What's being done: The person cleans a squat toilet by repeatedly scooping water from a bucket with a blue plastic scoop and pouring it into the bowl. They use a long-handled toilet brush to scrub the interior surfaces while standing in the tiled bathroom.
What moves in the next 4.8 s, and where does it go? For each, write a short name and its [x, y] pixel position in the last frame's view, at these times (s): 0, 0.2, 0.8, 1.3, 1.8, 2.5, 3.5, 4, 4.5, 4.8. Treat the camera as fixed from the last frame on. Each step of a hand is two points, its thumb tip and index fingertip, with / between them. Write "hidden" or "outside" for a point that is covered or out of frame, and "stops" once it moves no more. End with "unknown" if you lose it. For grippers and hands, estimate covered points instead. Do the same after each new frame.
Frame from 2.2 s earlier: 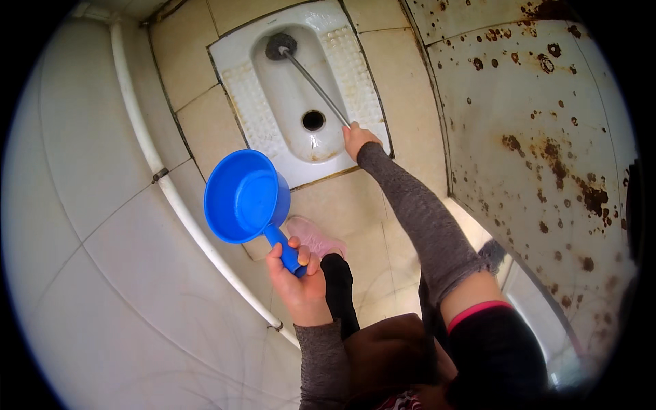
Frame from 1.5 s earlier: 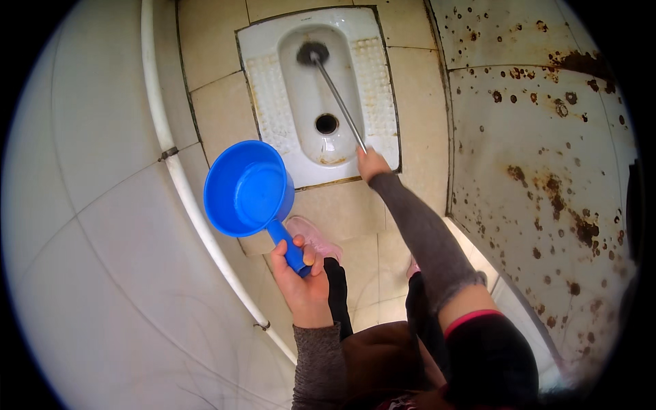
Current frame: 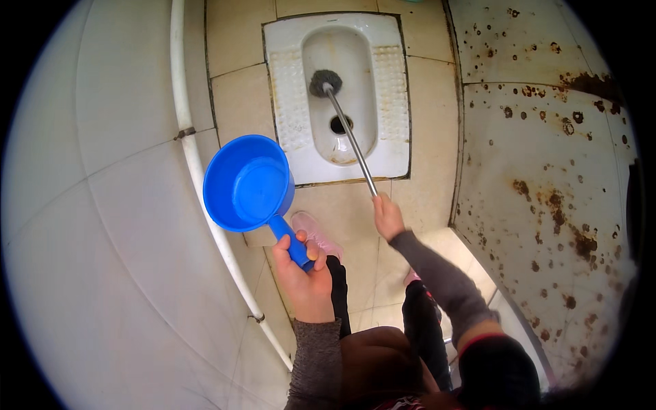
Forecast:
blue plastic water scoop: [250, 189] [253, 195] [252, 193] [250, 193] [249, 194] [263, 191] [260, 189] [259, 188] [263, 188] [268, 184]
long-handled toilet brush: [343, 122] [319, 174] [316, 159] [313, 158] [314, 164] [313, 78] [328, 108] [344, 84] [326, 90] [324, 69]
right hand: [375, 198]/[376, 200] [379, 251]/[381, 237] [364, 222]/[372, 221] [354, 223]/[363, 222] [354, 229]/[363, 228] [344, 148]/[355, 152] [368, 187]/[369, 175] [373, 158]/[383, 161] [374, 162]/[379, 173] [362, 137]/[372, 142]

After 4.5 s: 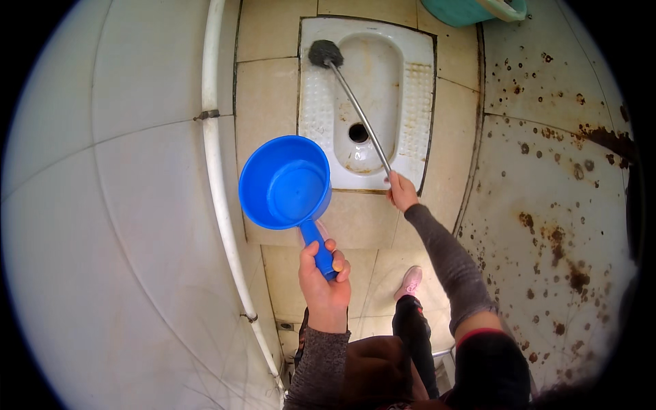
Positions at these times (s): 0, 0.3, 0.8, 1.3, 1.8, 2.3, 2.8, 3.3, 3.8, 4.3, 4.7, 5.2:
blue plastic water scoop: [287, 189] [293, 186] [293, 188] [290, 190] [288, 189] [308, 183] [308, 182] [320, 187] [321, 186] [327, 185] [337, 194] [350, 204]
long-handled toilet brush: [352, 96] [353, 75] [342, 81] [337, 55] [382, 59] [391, 57] [421, 183] [419, 152] [414, 137] [418, 189] [413, 177] [417, 185]
left hand: [315, 244]/[322, 245] [320, 243]/[328, 243] [317, 244]/[328, 244] [317, 246]/[322, 240] [315, 244]/[321, 238] [330, 241]/[335, 239] [329, 242]/[336, 243] [340, 247]/[346, 246] [340, 247]/[345, 243] [344, 245]/[349, 244] [349, 250]/[354, 252] [359, 261]/[363, 261]
right hand: [390, 176]/[391, 187] [380, 149]/[388, 155] [378, 148]/[389, 154] [368, 116]/[377, 126] [414, 121]/[421, 129] [411, 125]/[418, 132] [429, 254]/[436, 258] [419, 225]/[425, 228] [418, 204]/[424, 209] [413, 260]/[419, 264] [407, 249]/[412, 254] [427, 251]/[433, 252]

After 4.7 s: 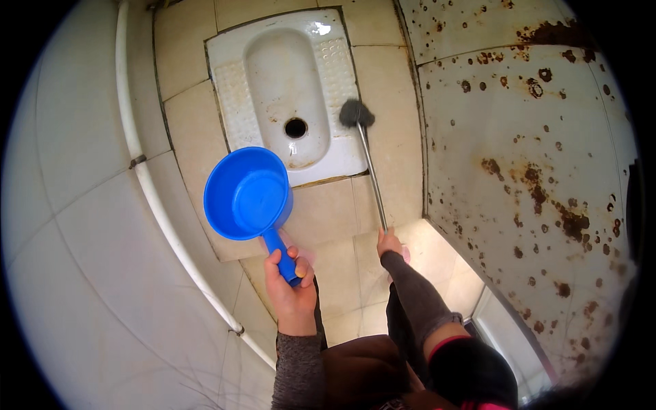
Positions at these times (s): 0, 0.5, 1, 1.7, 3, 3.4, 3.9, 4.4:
blue plastic water scoop: [250, 199] [265, 205] [273, 208] [262, 207] [245, 207] [232, 203] [215, 210] [210, 210]
long-handled toilet brush: [368, 156] [375, 163] [381, 182] [382, 176] [348, 155] [320, 89] [320, 105] [297, 66]
left hand: [275, 251]/[284, 251] [291, 259]/[298, 258] [298, 264]/[305, 261] [292, 260]/[300, 259] [279, 260]/[285, 256] [270, 253]/[276, 252] [253, 253]/[261, 251] [250, 248]/[258, 247]
right hand: [380, 230]/[388, 235] [403, 228]/[411, 227] [411, 237]/[419, 235] [413, 247]/[421, 248] [400, 223]/[401, 208] [336, 152]/[340, 136] [385, 88]/[369, 84] [360, 55]/[354, 45]

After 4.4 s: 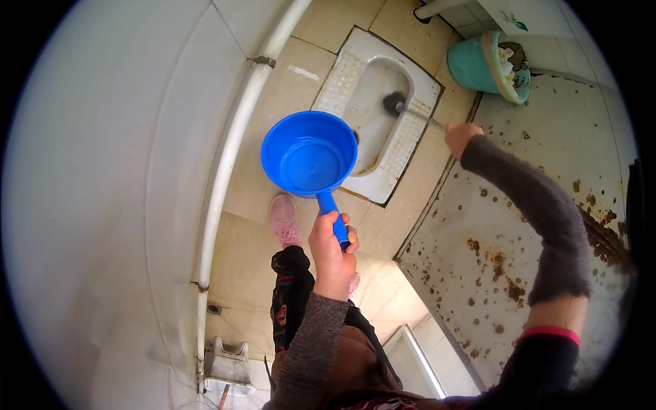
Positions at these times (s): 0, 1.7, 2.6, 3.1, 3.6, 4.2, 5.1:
blue plastic water scoop: [311, 160] [331, 161] [350, 164] [352, 161] [352, 159] [352, 157] [334, 153]
long-handled toilet brush: [416, 114] [363, 160] [369, 123] [384, 110] [407, 126] [387, 121] [385, 127]
right hand: [458, 142]/[458, 134] [365, 223]/[373, 209] [356, 194]/[365, 177] [367, 166]/[373, 155] [393, 169]/[391, 168] [374, 180]/[379, 177] [381, 182]/[385, 181]

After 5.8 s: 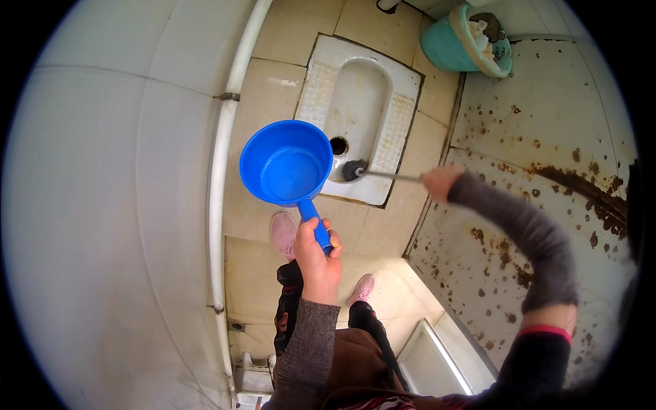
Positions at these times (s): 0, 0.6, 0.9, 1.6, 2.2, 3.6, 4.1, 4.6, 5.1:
blue plastic water scoop: [288, 169] [276, 170] [286, 170] [282, 168] [275, 172] [315, 165] [308, 168] [301, 166] [296, 162]
long-handled toilet brush: [383, 175] [365, 183] [385, 133] [386, 137] [373, 171] [364, 174] [361, 185] [392, 163] [356, 178]
left hand: [313, 221]/[313, 221] [307, 219]/[311, 220] [313, 219]/[316, 220] [308, 219]/[311, 219] [306, 219]/[304, 219] [324, 219]/[329, 221] [318, 221]/[320, 224] [315, 220]/[319, 221] [316, 218]/[314, 213]
right hand: [431, 186]/[430, 185] [410, 192]/[424, 199] [430, 139]/[433, 137] [423, 133]/[425, 131] [416, 172]/[430, 169] [395, 215]/[397, 215] [395, 223]/[396, 224] [432, 188]/[434, 186] [383, 216]/[383, 217]

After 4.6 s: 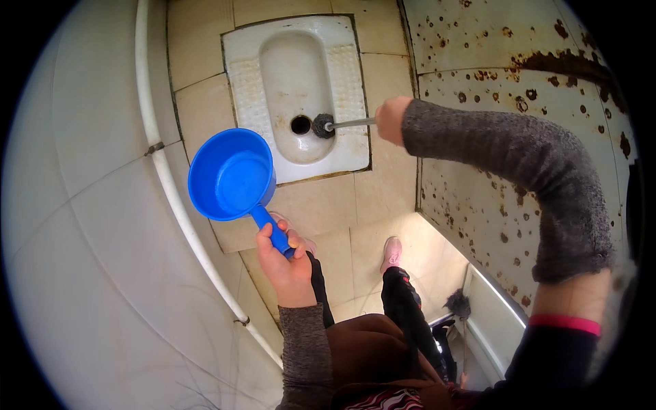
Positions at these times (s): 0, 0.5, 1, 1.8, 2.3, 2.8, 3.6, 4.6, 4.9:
blue plastic water scoop: [234, 179] [228, 177] [227, 181] [229, 183] [225, 185] [218, 194] [215, 196] [224, 190] [224, 187]
long-handled toilet brush: [346, 124] [314, 156] [306, 172] [306, 128] [314, 77] [336, 147] [318, 161] [340, 155] [336, 102]
left hand: [268, 225]/[274, 223] [267, 222]/[268, 217] [262, 226]/[270, 228] [264, 226]/[273, 227] [266, 228]/[271, 223] [260, 229]/[262, 226] [259, 228]/[266, 227] [267, 225]/[273, 225] [267, 223]/[272, 223]
right hand: [405, 133]/[406, 130] [357, 186]/[361, 185] [337, 221]/[341, 209] [334, 187]/[341, 176] [377, 116]/[366, 98] [389, 140]/[378, 130] [368, 146]/[369, 149] [391, 162]/[395, 164] [375, 147]/[377, 136]

